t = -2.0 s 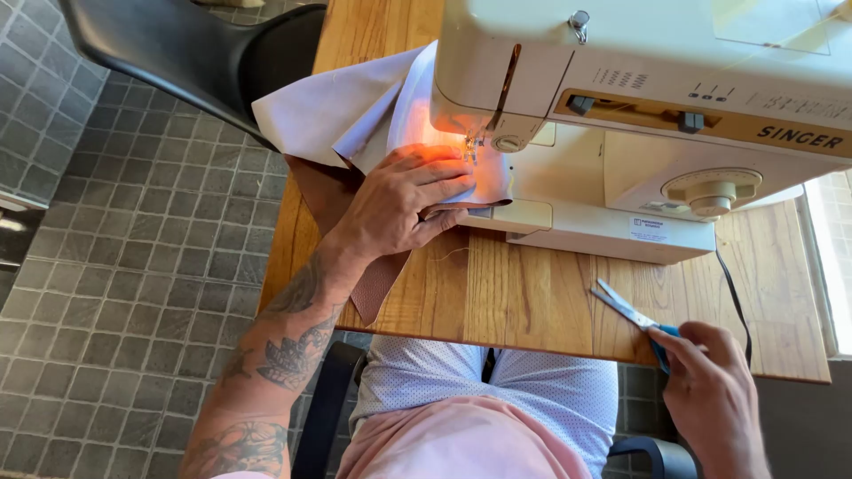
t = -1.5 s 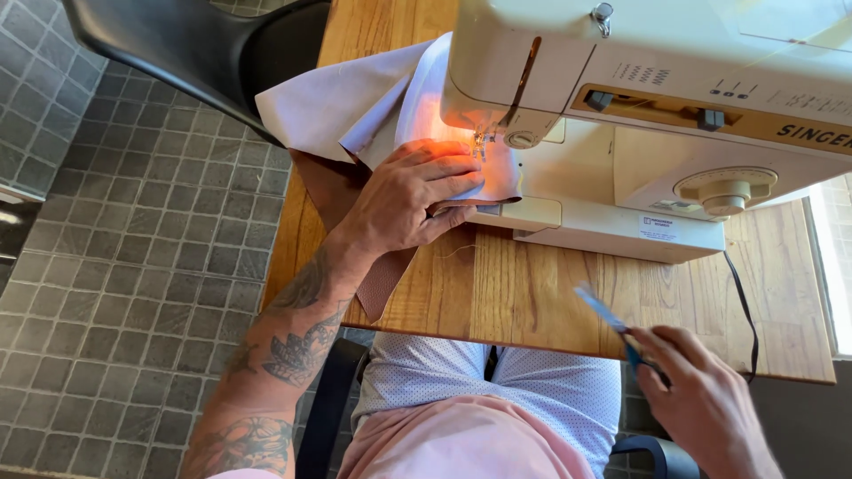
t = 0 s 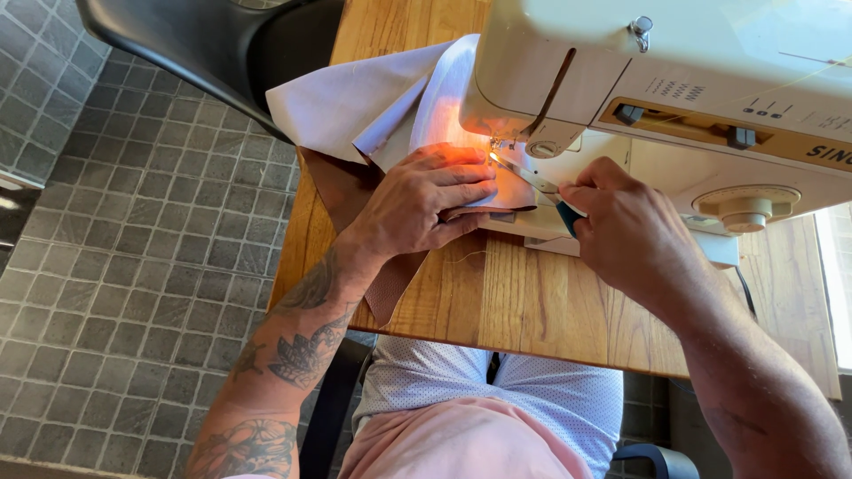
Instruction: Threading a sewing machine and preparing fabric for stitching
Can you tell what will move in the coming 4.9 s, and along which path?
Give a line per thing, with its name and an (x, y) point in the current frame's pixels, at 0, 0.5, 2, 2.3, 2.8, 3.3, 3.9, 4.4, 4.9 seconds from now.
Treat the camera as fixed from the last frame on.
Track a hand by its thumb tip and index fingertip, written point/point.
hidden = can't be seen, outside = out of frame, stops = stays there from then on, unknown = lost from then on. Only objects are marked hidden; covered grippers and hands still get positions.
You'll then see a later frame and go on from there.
blue-handled scissors: (549, 189) (552, 191) (527, 193) (532, 195) (579, 283) stops
lavender and brown fabric piece: (389, 126) (389, 126) (382, 121) (382, 119) (388, 122) (397, 114) (403, 109) (401, 71) (396, 82)
left hand: (489, 217)/(496, 185) (487, 213)/(496, 189) (492, 146)/(476, 147) (485, 156)/(474, 153) (475, 205)/(482, 186) (486, 194)/(479, 187) (459, 176)/(469, 178) (454, 124)/(450, 117) (451, 148)/(429, 149)
right hand: (597, 221)/(566, 191) (603, 225)/(564, 195) (534, 222)/(527, 198) (543, 236)/(538, 204) (612, 312)/(588, 287) (589, 182)/(587, 135) (543, 154)/(532, 145) (559, 165)/(567, 145) (617, 320)/(591, 288)

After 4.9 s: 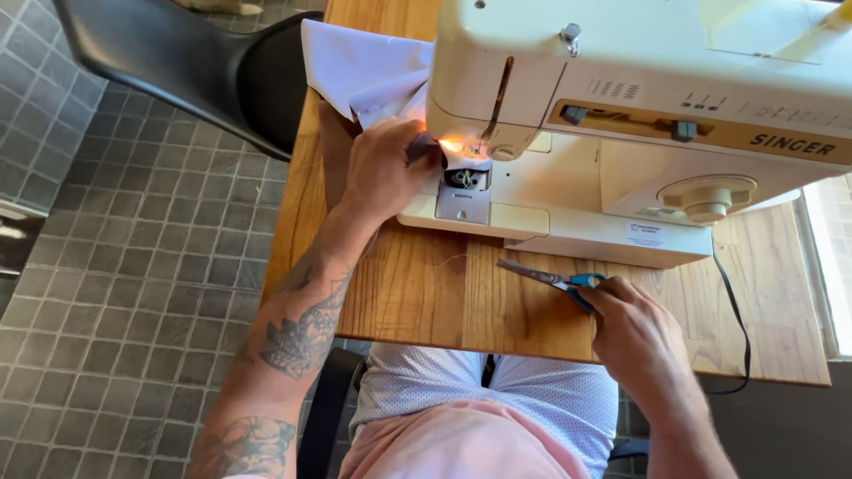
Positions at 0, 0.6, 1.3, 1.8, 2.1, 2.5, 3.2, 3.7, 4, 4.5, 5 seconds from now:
blue-handled scissors: (559, 282) (576, 293) (576, 293) (576, 293) (576, 293) (576, 293) (576, 293) (558, 278) (576, 304) (568, 331) (529, 193)
left hand: (427, 155)/(405, 157) (445, 151)/(428, 163) (448, 154)/(436, 162) (447, 163)/(428, 172) (445, 155)/(431, 165) (431, 156)/(428, 160) (463, 160)/(436, 165) (459, 164)/(413, 168) (429, 141)/(417, 165) (431, 145)/(442, 140) (435, 162)/(468, 151)
right hand: (601, 315)/(575, 285) (464, 182)/(470, 191) (467, 167)/(468, 185) (465, 164)/(477, 188) (489, 169)/(503, 195) (499, 173)/(506, 172) (484, 175)/(467, 179) (573, 318)/(574, 273) (597, 346)/(589, 312) (596, 363)/(579, 329) (597, 219)/(550, 188)

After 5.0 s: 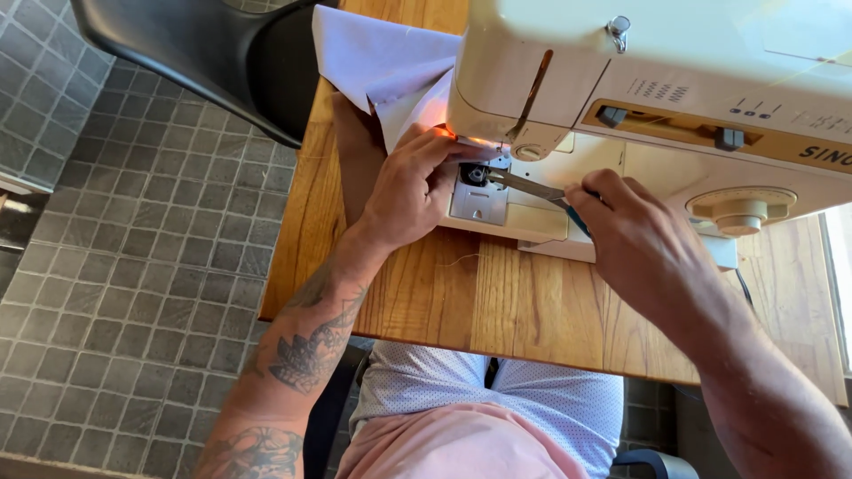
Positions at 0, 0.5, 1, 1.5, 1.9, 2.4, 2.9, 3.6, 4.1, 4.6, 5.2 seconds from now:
blue-handled scissors: (554, 197) (551, 188) (542, 181) (534, 186) (535, 183) (546, 179) (543, 179) (548, 215) (538, 208) (538, 205) (547, 209)
left hand: (453, 158)/(490, 148) (450, 161)/(487, 148) (460, 159)/(488, 149) (457, 159)/(488, 152) (459, 166)/(485, 149) (457, 170)/(486, 159) stops
right hand: (621, 226)/(573, 191) (615, 212)/(567, 180) (616, 214)/(564, 171) (588, 216)/(569, 190) (606, 209)/(574, 185) (611, 200)/(582, 177) (606, 192)/(569, 171) (578, 241)/(553, 217) (563, 230)/(552, 235) (565, 226)/(555, 235) (575, 233)/(552, 208)

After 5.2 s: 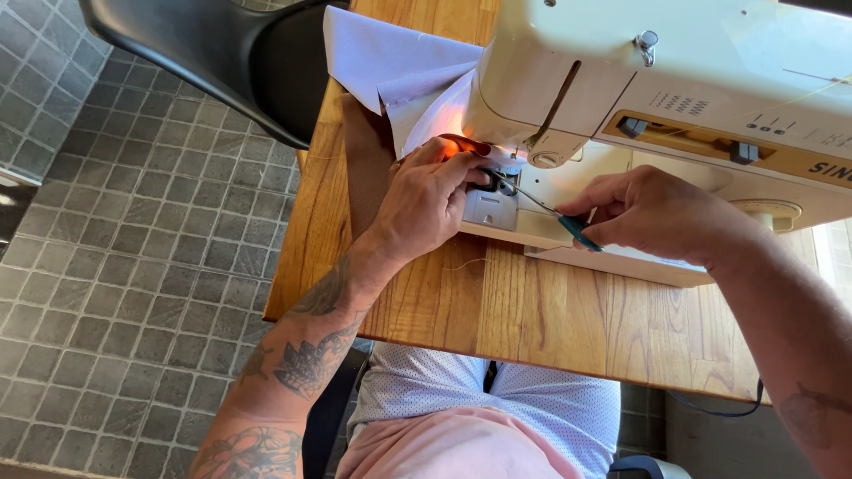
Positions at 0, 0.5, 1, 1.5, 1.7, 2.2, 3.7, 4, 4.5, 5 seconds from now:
blue-handled scissors: (559, 216) (560, 219) (560, 222) (557, 217) (561, 211) (560, 200) (557, 234) (560, 284) (549, 290) (552, 299)
left hand: (463, 179)/(491, 151) (464, 180)/(492, 152) (463, 179)/(492, 149) (462, 178)/(490, 149) (465, 180)/(491, 152) (463, 180)/(490, 149) (464, 182)/(507, 156) (463, 183)/(488, 155) (447, 157)/(453, 133) (456, 163)/(464, 182)
right hand: (580, 240)/(558, 215) (584, 242)/(556, 221) (582, 242)/(558, 231) (579, 239)/(556, 216) (584, 236)/(561, 211) (601, 216)/(563, 200) (582, 258)/(558, 248) (594, 316)/(566, 284) (599, 331)/(559, 297) (526, 191)/(522, 187)

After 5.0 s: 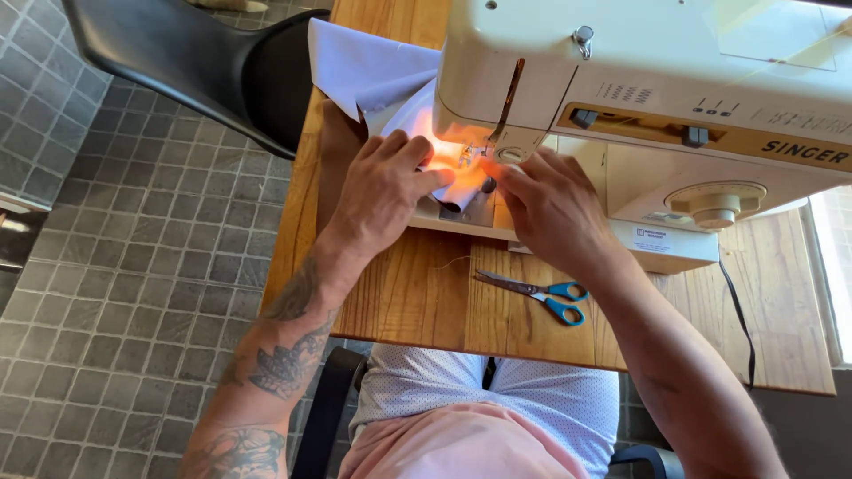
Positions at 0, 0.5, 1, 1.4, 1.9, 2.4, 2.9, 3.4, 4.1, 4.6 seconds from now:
small metal presser foot: (466, 157) (466, 157) (466, 157) (475, 170) (465, 176) (475, 180) (473, 170) hidden hidden (551, 175)
left hand: (432, 166)/(441, 183) (420, 158)/(436, 184) (440, 183)/(429, 178) (472, 181)/(459, 170) (459, 184)/(444, 174) (465, 186)/(455, 186) (471, 176)/(459, 190) (494, 202)/(481, 214) (452, 189)/(453, 184) (441, 159)/(446, 159)
right hand: (502, 189)/(499, 186) (505, 170)/(511, 175) (519, 170)/(539, 186) (498, 170)/(537, 195) (499, 167)/(534, 190) (496, 168)/(510, 178) (503, 186)/(509, 170) (503, 185)/(522, 183) (552, 164)/(549, 160) (517, 253)/(521, 247)

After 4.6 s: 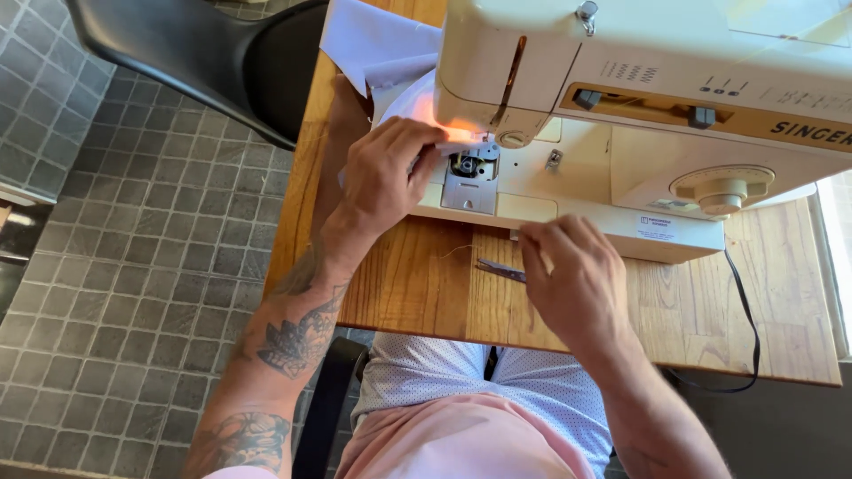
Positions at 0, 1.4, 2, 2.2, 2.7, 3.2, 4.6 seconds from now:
blue-handled scissors: (509, 273) (519, 203) (492, 189) (488, 187) (501, 217) (523, 231) (531, 283)
lavender and brown fabric piece: (383, 93) (382, 92) (384, 90) (383, 92) (383, 80) (388, 69) (384, 70)
left hand: (443, 143)/(449, 143) (437, 153)/(443, 143) (444, 155)/(446, 159) (444, 157)/(451, 161) (428, 142)/(438, 156) (432, 147)/(439, 132) (466, 173)/(468, 159)
right hand: (520, 239)/(524, 233) (540, 240)/(531, 201) (507, 217)/(504, 191) (497, 209)/(500, 185) (517, 259)/(515, 218) (537, 280)/(538, 236) (550, 283)/(544, 270)

